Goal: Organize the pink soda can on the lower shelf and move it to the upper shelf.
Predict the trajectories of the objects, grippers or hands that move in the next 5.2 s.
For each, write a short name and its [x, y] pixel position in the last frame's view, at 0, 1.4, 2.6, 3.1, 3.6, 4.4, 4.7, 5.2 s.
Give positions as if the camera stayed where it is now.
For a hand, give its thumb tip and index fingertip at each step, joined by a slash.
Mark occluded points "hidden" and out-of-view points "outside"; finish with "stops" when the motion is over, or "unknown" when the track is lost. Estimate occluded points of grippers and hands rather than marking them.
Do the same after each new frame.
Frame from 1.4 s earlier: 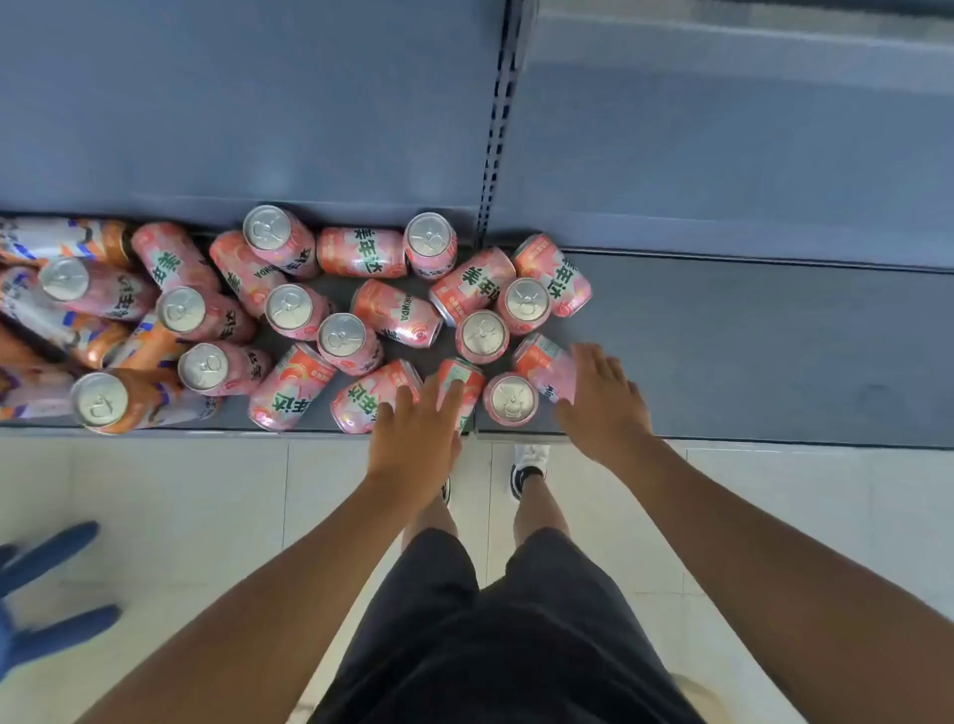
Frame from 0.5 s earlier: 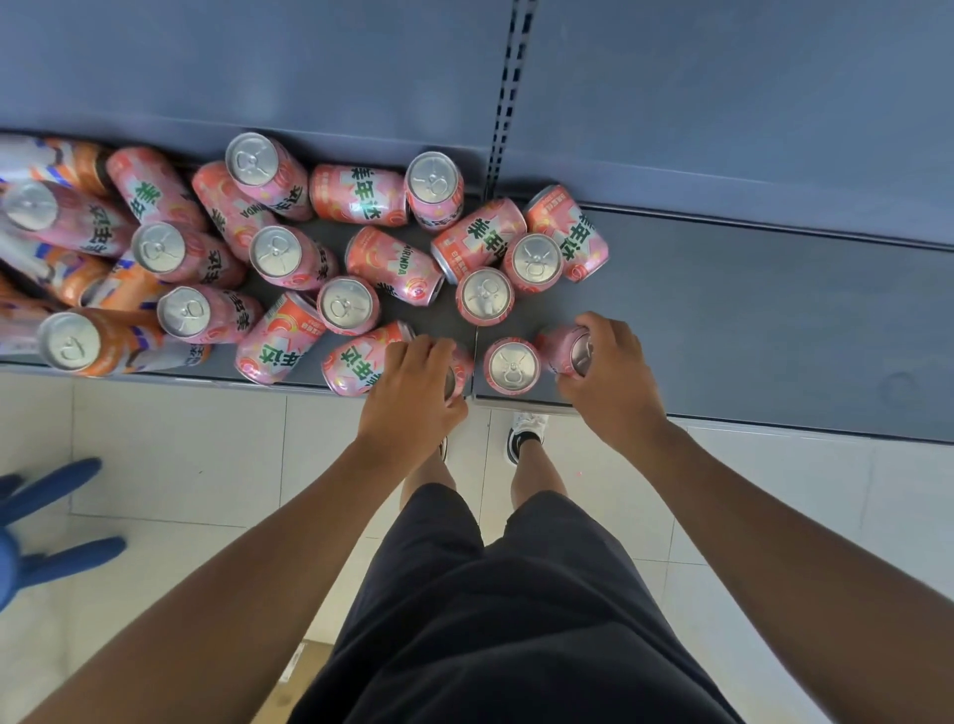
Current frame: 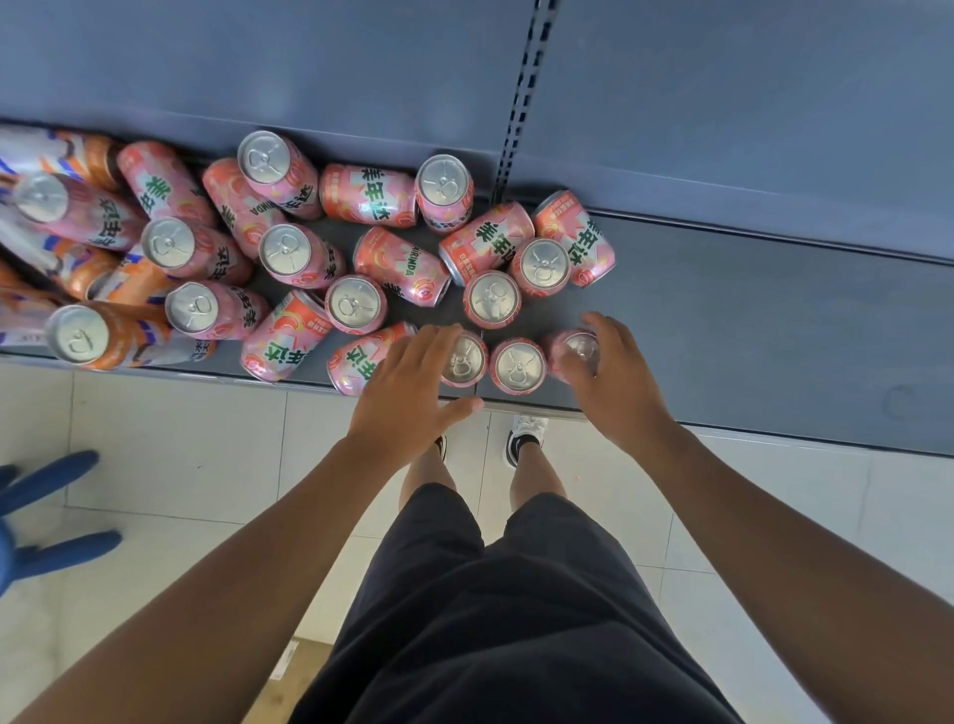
pink soda can: [367, 358] [398, 371] stops
pink soda can: [574, 237] [602, 303] [591, 306] stops
pink soda can: [402, 267] [402, 267] [394, 259] [430, 262] [439, 282] [420, 291] stops
pink soda can: [486, 242] [486, 242] [482, 253] [502, 226] [531, 207] stops
left hand: [478, 401]/[453, 334] [400, 407]/[399, 360] [407, 291]/[419, 239] [425, 297]/[438, 224] [448, 306]/[437, 240] [333, 371]/[302, 321] [268, 387]/[250, 325] [289, 386]/[271, 316]
right hand: [564, 348]/[584, 315] [586, 315]/[617, 271] [449, 233]/[485, 230] [484, 232]/[536, 190] [514, 220]/[543, 176] [447, 258]/[450, 207] [351, 249]/[357, 186] [338, 227]/[354, 179]

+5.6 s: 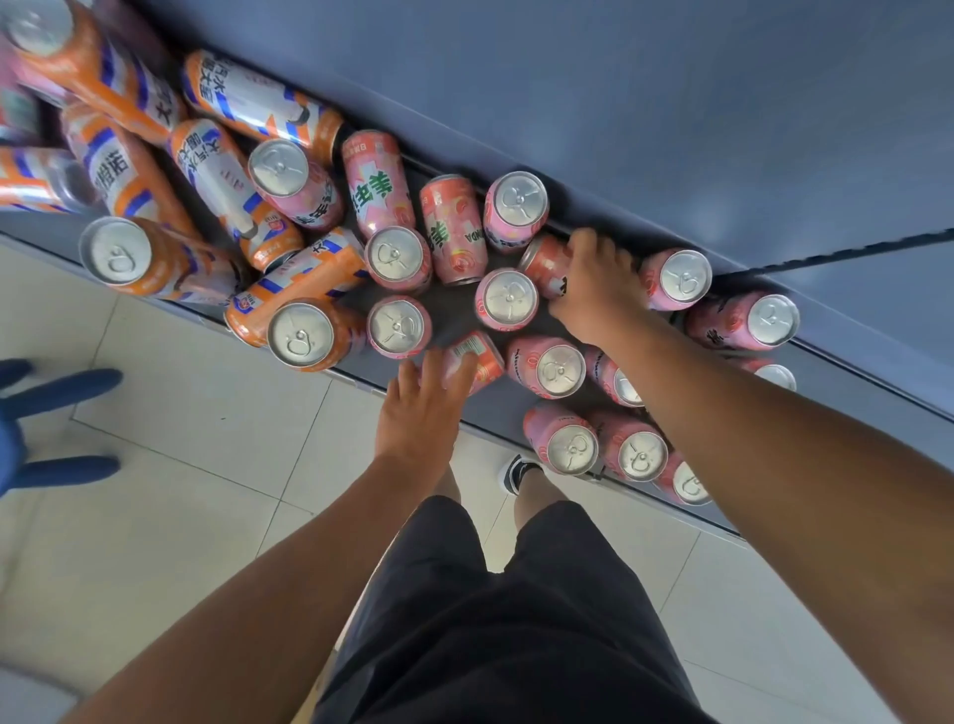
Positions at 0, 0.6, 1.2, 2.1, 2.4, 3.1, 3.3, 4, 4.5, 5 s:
pink soda can: [468, 366] [474, 392] [488, 404] [477, 399] stops
pink soda can: [555, 267] [575, 292] [591, 315] [598, 317] stops
pink soda can: [453, 228] [453, 228] [453, 228] [453, 228] [453, 228] [449, 214] [447, 211] [452, 248] [439, 245] [457, 242]
tall orange soda can: [297, 285] [297, 285] [297, 285] [297, 285] [297, 285] [326, 264] [326, 263] [298, 275] [309, 274] [307, 274]
tall orange soda can: [234, 194] [234, 194] [234, 194] [234, 194] [234, 194] [234, 194] [234, 194] [234, 194] [234, 194] [252, 216]
left hand: [441, 429]/[460, 353] [477, 428]/[468, 374] [505, 430]/[499, 369] [221, 353]/[235, 268] [247, 329]/[275, 249] [288, 306]/[353, 263] [294, 312]/[335, 242] [266, 303]/[309, 252] [255, 295]/[321, 235] [190, 188]/[230, 150]
right hand: [557, 303]/[577, 249] [566, 316]/[591, 265] [587, 326]/[603, 283] [441, 274]/[466, 232] [432, 266]/[447, 200] [471, 278]/[461, 175] [470, 273]/[461, 173] [449, 265]/[461, 219] [432, 254]/[447, 223] [353, 186]/[377, 152]

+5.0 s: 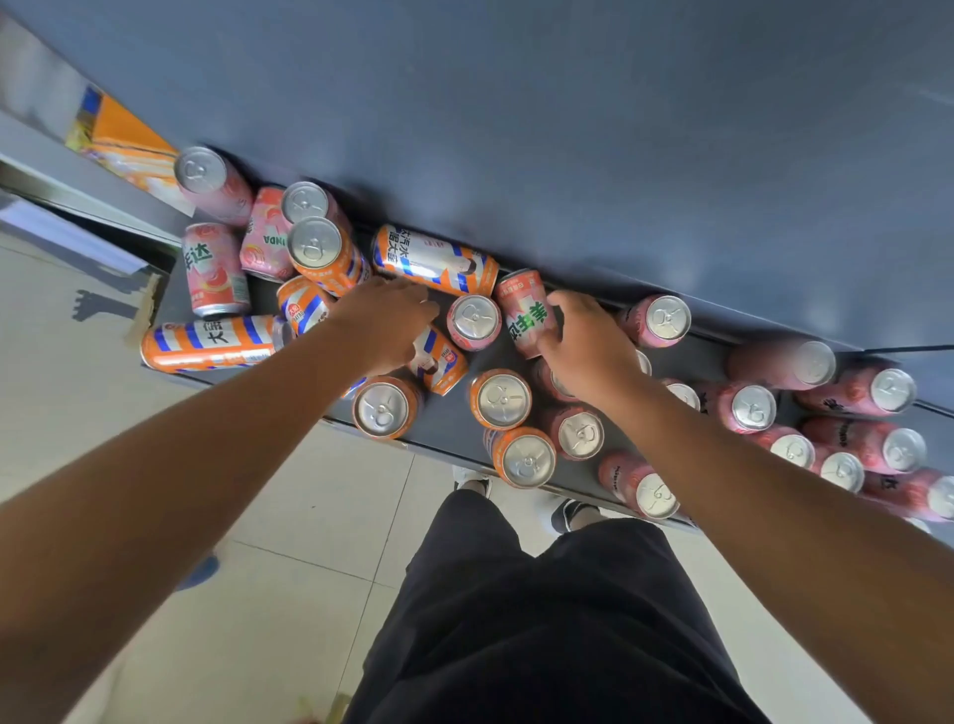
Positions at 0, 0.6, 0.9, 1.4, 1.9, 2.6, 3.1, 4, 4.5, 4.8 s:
pink soda can: [526, 311] [524, 305] [526, 298] [558, 320] hidden hidden hidden [565, 317] hidden hidden
tall orange soda can: [420, 346] [416, 344] [427, 352] [419, 323] [419, 331] stops
tall orange soda can: [304, 307] [304, 307] [304, 307] [304, 307] [304, 307] [329, 333] [327, 328] [329, 347] [341, 359] [329, 364]
left hand: [406, 342]/[428, 306] [409, 361]/[435, 327] [413, 361]/[440, 319] [426, 359]/[424, 290] [445, 361]/[423, 305] [345, 351]/[284, 342] [370, 352]/[309, 343] [338, 363]/[314, 323] [355, 385]/[340, 336] [360, 445]/[334, 393]
right hand: [542, 328]/[550, 295] [504, 343]/[537, 304] [522, 330]/[555, 294] [553, 329]/[566, 288] [523, 299]/[536, 262] [447, 267]/[480, 275] [433, 268]/[479, 277] [454, 289]/[462, 226] [472, 295]/[462, 257] [499, 368]/[491, 312]

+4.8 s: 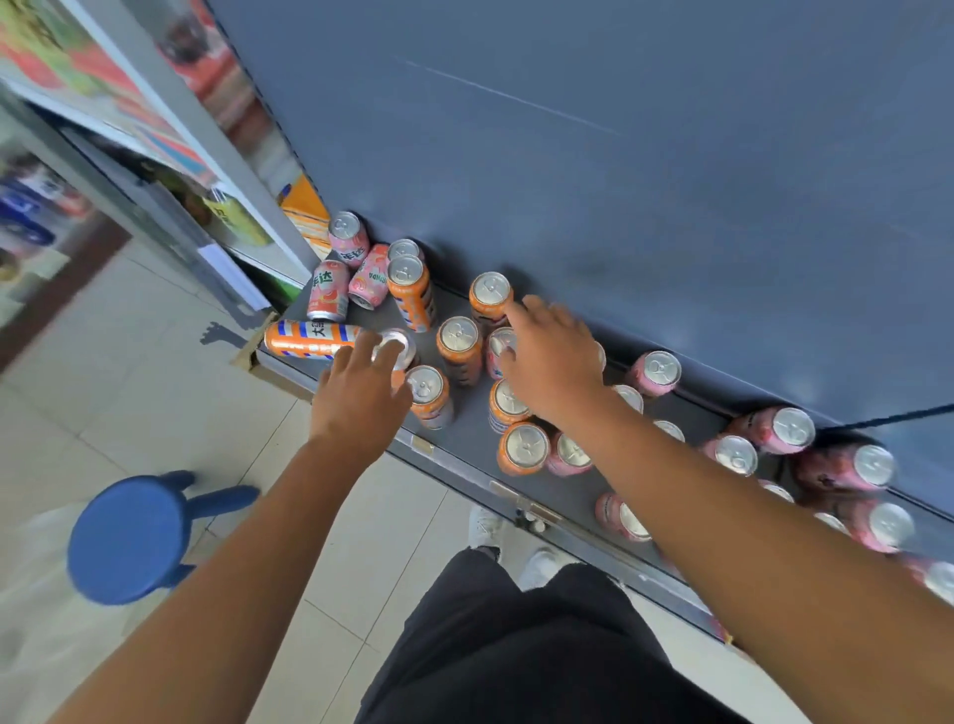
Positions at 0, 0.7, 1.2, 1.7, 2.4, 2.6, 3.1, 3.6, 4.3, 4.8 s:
tall orange soda can: [313, 340] [313, 340] [313, 340] [313, 340] [307, 341] [297, 345] [264, 335] [268, 317] [268, 308] [268, 308]
pink soda can: [328, 291] [328, 291] [328, 291] [328, 291] [321, 282] [325, 282] [318, 296] [332, 310] [317, 310] [317, 310]
left hand: [404, 386]/[397, 348] [261, 423]/[248, 377] [207, 384]/[207, 343] [248, 332]/[258, 296] [281, 351]/[308, 319] [268, 357]/[295, 325] [237, 359]/[259, 319] [256, 338]/[280, 299] [264, 263]/[281, 262] [267, 261]/[281, 250]
right hand: [511, 348]/[512, 313] [330, 396]/[337, 355] [267, 365]/[284, 332] [308, 305]/[330, 285] [310, 282]/[331, 263] [304, 289]/[329, 260] [308, 305]/[320, 273] [329, 323]/[341, 294] [333, 281]/[370, 281] [343, 282]/[383, 291]

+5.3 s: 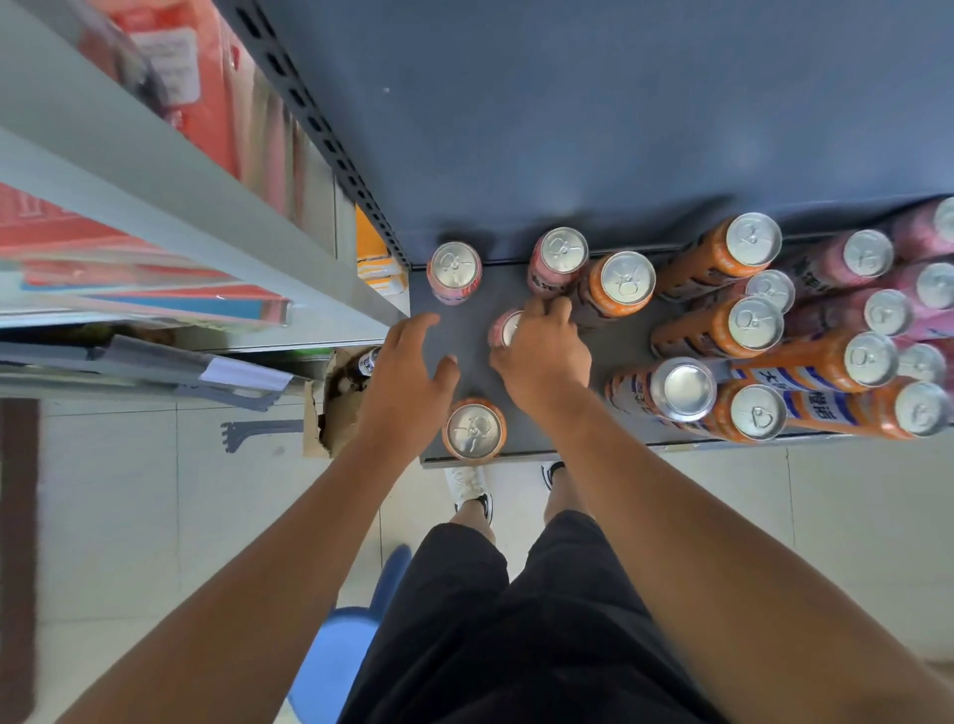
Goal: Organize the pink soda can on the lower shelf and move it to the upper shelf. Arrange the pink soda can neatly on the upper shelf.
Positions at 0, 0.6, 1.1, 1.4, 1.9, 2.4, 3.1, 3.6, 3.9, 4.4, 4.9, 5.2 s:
pink soda can: [510, 331] [510, 328] [513, 319] [533, 314] [640, 318] [930, 433] outside outside outside outside outside outside
pink soda can: [455, 272] [455, 272] [447, 275] [441, 291] [440, 338] [770, 462] outside outside outside outside outside outside
left hand: [445, 355]/[432, 313] [462, 313]/[416, 254] [479, 300]/[430, 267] [475, 323]/[426, 276] [432, 310]/[458, 274] [921, 610]/[803, 400] outside outside outside outside outside outside
right hand: [501, 349]/[533, 310] [502, 364]/[533, 298] [495, 349]/[521, 304] [506, 346]/[545, 295] [677, 284]/[612, 283] [952, 456]/outside outside outside outside outside outside outside

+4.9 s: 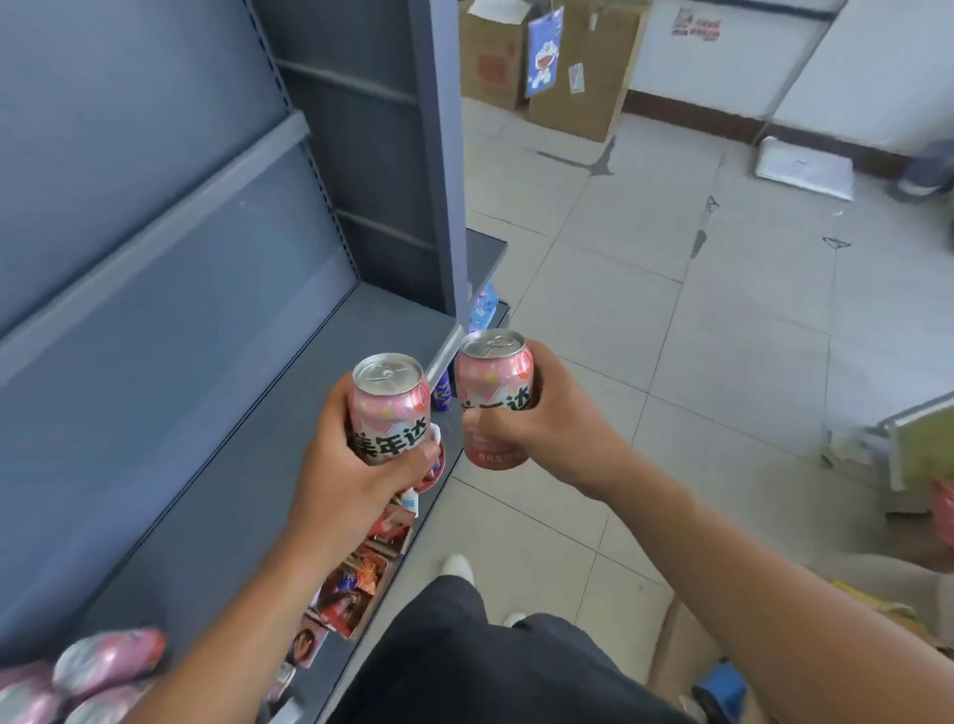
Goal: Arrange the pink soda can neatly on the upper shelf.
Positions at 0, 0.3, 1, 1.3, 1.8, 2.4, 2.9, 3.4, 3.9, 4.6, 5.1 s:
pink soda can: [495, 399] [457, 309] [378, 251] [370, 270] [355, 282] [353, 282] [353, 282] [353, 282] [353, 282] hidden hidden
pink soda can: [391, 417] [381, 321] [339, 266] [342, 288] [333, 306] [336, 303] [336, 303] [336, 303] [336, 303] hidden hidden
left hand: [439, 447]/[392, 381] [415, 339]/[366, 285] [365, 267]/[330, 238] [368, 284]/[336, 269] [356, 299]/[325, 298] [359, 295]/[308, 297] [361, 315]/[324, 309] [313, 417]/[260, 426] outside outside outside
right hand: [464, 415]/[484, 352] [429, 309]/[436, 268] [371, 259]/[356, 223] [365, 278]/[352, 251] [357, 293]/[343, 272] [363, 285]/[348, 257] [362, 292]/[330, 282] [297, 370]/[257, 374] [216, 658]/[165, 667] [97, 711]/[58, 713] outside/[62, 712]

